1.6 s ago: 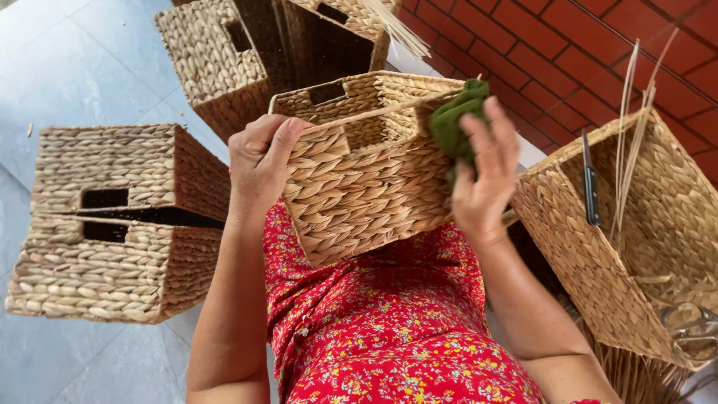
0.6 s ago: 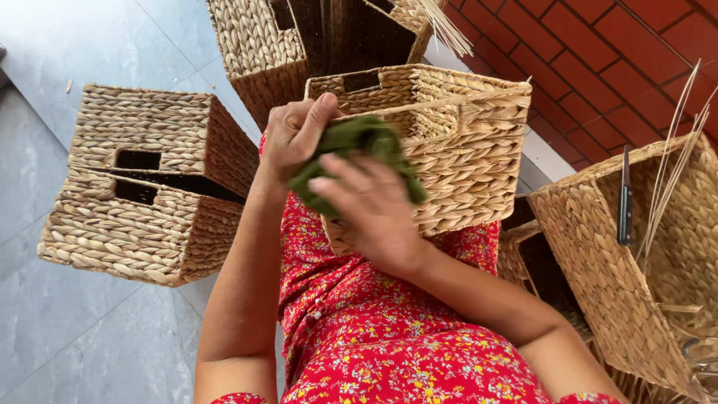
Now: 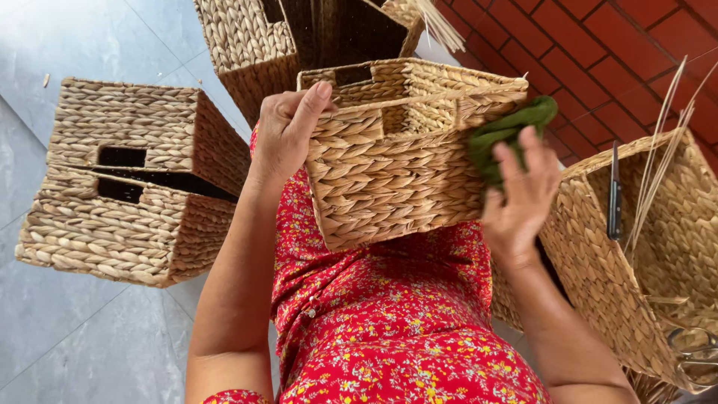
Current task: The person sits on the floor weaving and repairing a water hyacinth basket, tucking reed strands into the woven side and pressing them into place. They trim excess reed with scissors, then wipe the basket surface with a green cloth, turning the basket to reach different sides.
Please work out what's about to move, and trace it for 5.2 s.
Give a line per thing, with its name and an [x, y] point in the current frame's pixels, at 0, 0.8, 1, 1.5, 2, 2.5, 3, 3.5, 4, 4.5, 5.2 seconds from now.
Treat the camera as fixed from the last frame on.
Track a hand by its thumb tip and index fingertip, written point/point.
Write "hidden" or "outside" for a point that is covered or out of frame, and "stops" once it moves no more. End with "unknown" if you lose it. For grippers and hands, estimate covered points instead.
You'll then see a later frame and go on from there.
rectangular woven water hyacinth basket: [404, 153] [396, 155] [396, 153] [398, 156] [402, 158] [401, 156] [399, 157] [399, 149] [387, 154] [406, 146] [404, 147]
green cloth: [505, 140] [464, 188] [460, 180] [457, 184] [397, 205] [378, 212] [482, 175] [384, 175] [524, 125] [321, 154] [400, 172]
left hand: [322, 86]/[330, 119] [428, 135]/[383, 131] [429, 137]/[413, 134] [428, 129]/[402, 135] [427, 120]/[410, 128] [425, 117]/[403, 123] [440, 108]/[422, 124] [426, 98]/[416, 119] [303, 86]/[311, 109] [292, 72]/[319, 104] [288, 75]/[315, 103]
right hand: [496, 182]/[491, 149] [466, 222]/[453, 181] [445, 217]/[426, 167] [450, 227]/[439, 187] [406, 238]/[377, 224] [368, 259]/[339, 243] [483, 211]/[462, 187] [375, 214]/[350, 197] [513, 136]/[539, 104] [297, 199]/[268, 169] [382, 207]/[372, 181]

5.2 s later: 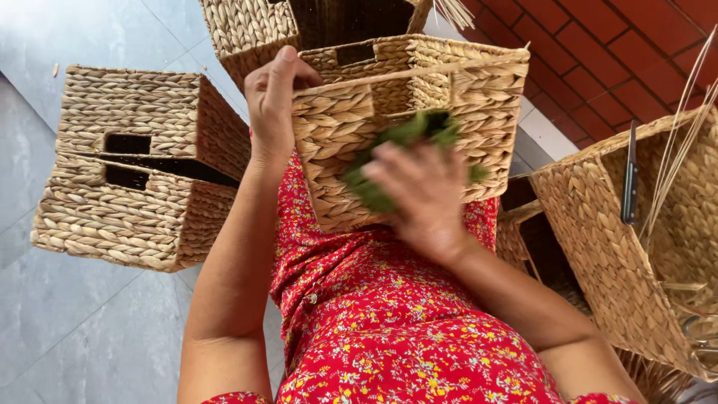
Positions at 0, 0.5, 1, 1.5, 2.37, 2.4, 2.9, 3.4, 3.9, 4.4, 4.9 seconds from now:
green cloth: [404, 155] [458, 165] [325, 184] [487, 150] [609, 114] [607, 118] [485, 93] [370, 118] [528, 102] [347, 173] [478, 151]
left hand: [287, 55]/[316, 85] [294, 54]/[322, 83] [281, 49]/[314, 79] [289, 53]/[322, 80] [280, 58]/[312, 87] [280, 58]/[312, 87] [285, 55]/[316, 83] [294, 49]/[324, 79] [306, 49]/[335, 78] [292, 46]/[322, 75] [294, 47]/[324, 75]
right hand: [386, 192]/[374, 165] [455, 205]/[436, 178] [326, 234]/[297, 221] [466, 205]/[460, 170] [586, 131]/[617, 99] [576, 128]/[612, 93] [477, 121]/[484, 80] [347, 164]/[331, 120] [514, 127]/[509, 92] [362, 220]/[324, 214] [469, 201]/[451, 170]

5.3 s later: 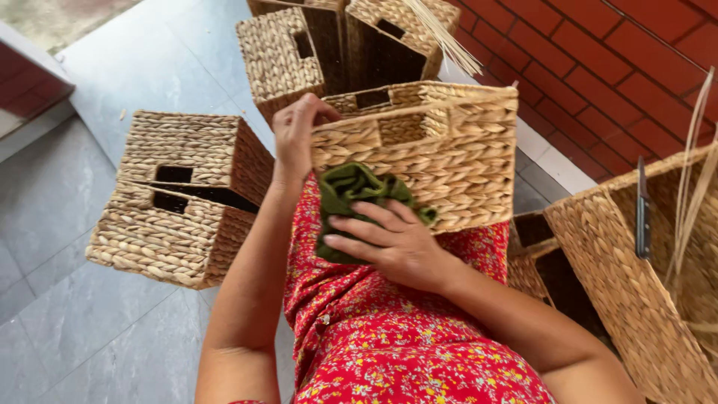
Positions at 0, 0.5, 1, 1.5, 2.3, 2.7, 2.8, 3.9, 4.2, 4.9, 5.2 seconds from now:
green cloth: [359, 202] [502, 163] [363, 193] [451, 174] [497, 158] [334, 188] [346, 189] [430, 181] [469, 178] [481, 182] [459, 178]
left hand: [309, 96]/[334, 117] [323, 92]/[348, 113] [320, 89]/[344, 111] [321, 90]/[347, 111] [325, 87]/[350, 109] [315, 85]/[342, 106] [315, 87]/[342, 108] [322, 97]/[349, 117] [318, 92]/[346, 112] [322, 97]/[350, 116] [315, 91]/[345, 112]
right hand: [370, 248]/[334, 236] [495, 203]/[492, 173] [378, 242]/[351, 224] [444, 221]/[425, 192] [490, 209]/[477, 179] [342, 243]/[313, 219] [362, 237]/[330, 221] [447, 223]/[429, 200] [461, 216]/[450, 193] [484, 216]/[467, 201] [443, 221]/[430, 194]

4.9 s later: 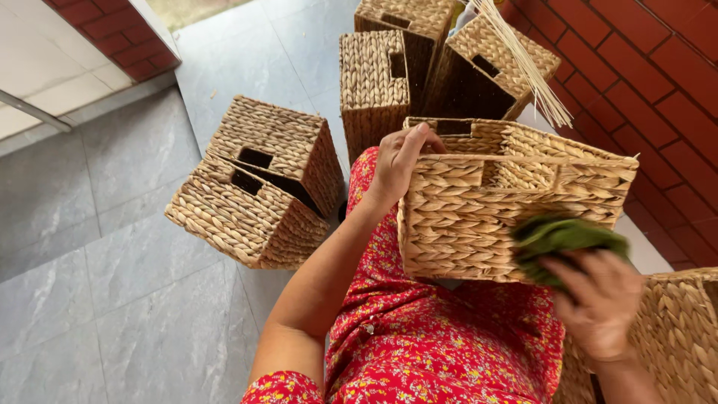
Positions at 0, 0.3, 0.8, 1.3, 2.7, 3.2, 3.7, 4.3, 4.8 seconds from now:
rectangular woven water hyacinth basket: [513, 202] [509, 199] [507, 205] [497, 209] [488, 218] [493, 215] [499, 212] stops
green cloth: [561, 245] [539, 235] [452, 229] [518, 241] [568, 186] [606, 218] [417, 238] [536, 255] [453, 256]
left hand: [421, 127]/[440, 149] [416, 120]/[436, 145] [415, 128]/[430, 147] [408, 127]/[427, 151] [519, 158]/[484, 177] [523, 160]/[509, 173] [516, 159]/[507, 165] [525, 160]/[505, 162] [521, 162]/[503, 165]
right hand: [555, 279]/[542, 260] [510, 273]/[505, 244] [456, 269]/[436, 252] [488, 280]/[479, 251] [515, 228]/[544, 188] [583, 224]/[614, 204] [402, 284]/[387, 265] [516, 300]/[502, 282] [455, 302]/[436, 285]

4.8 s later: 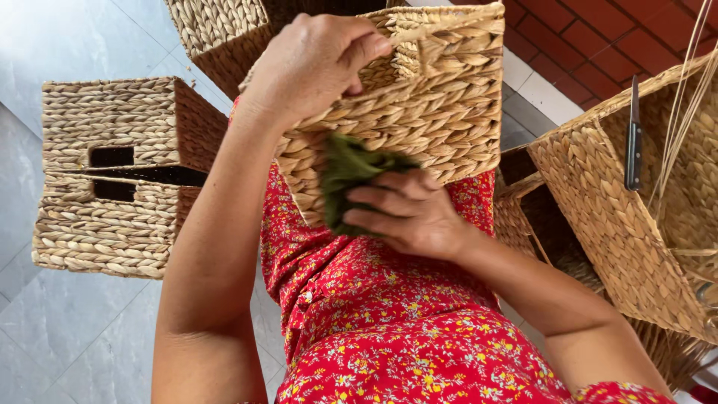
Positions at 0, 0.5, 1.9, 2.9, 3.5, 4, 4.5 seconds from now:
rectangular woven water hyacinth basket: [390, 112] [380, 116] [353, 132] [373, 110] [373, 104] [370, 98] [374, 96]
green cloth: [359, 180] [426, 133] [552, 146] [518, 156] [339, 99] [364, 93] [351, 84]
left hand: [385, 42]/[372, 54] [380, 40]/[373, 50] [94, 10]/[137, 59] [244, 39]/[254, 61] [257, 44]/[245, 77] [260, 47]/[238, 77] [263, 44]/[248, 74]
right hand: [379, 224]/[350, 217] [408, 192]/[392, 164] [566, 119]/[551, 100] [515, 146]/[518, 124] [345, 141]/[339, 105] [362, 130]/[351, 102] [332, 119]/[328, 84]

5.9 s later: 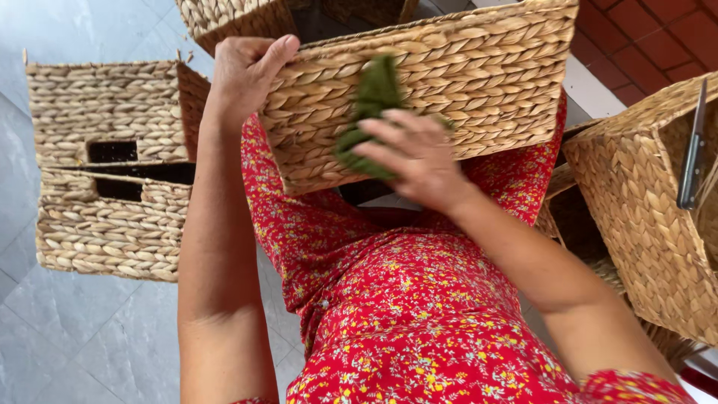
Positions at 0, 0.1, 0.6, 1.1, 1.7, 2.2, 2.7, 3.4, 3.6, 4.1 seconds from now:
rectangular woven water hyacinth basket: [415, 95] [418, 97] [416, 94] [412, 95] [403, 93] [405, 93] [430, 87] [420, 84] stops
green cloth: [376, 118] [443, 109] [338, 151] [415, 130] [339, 113] [494, 56] [322, 78] [550, 39] [458, 47] [328, 90]
left hand: [292, 40]/[286, 54] [296, 41]/[290, 54] [301, 47]/[291, 57] [297, 49]/[288, 62] [283, 38]/[270, 58] [286, 42]/[281, 59] [290, 24]/[290, 42] stops
right hand: [384, 166]/[365, 149] [439, 152]/[434, 128] [337, 197]/[316, 185] [426, 166]/[415, 150] [328, 176]/[307, 145] [494, 97]/[497, 65] [320, 127]/[301, 89] [543, 56]/[560, 30] [437, 84]/[443, 61] [349, 125]/[318, 104]

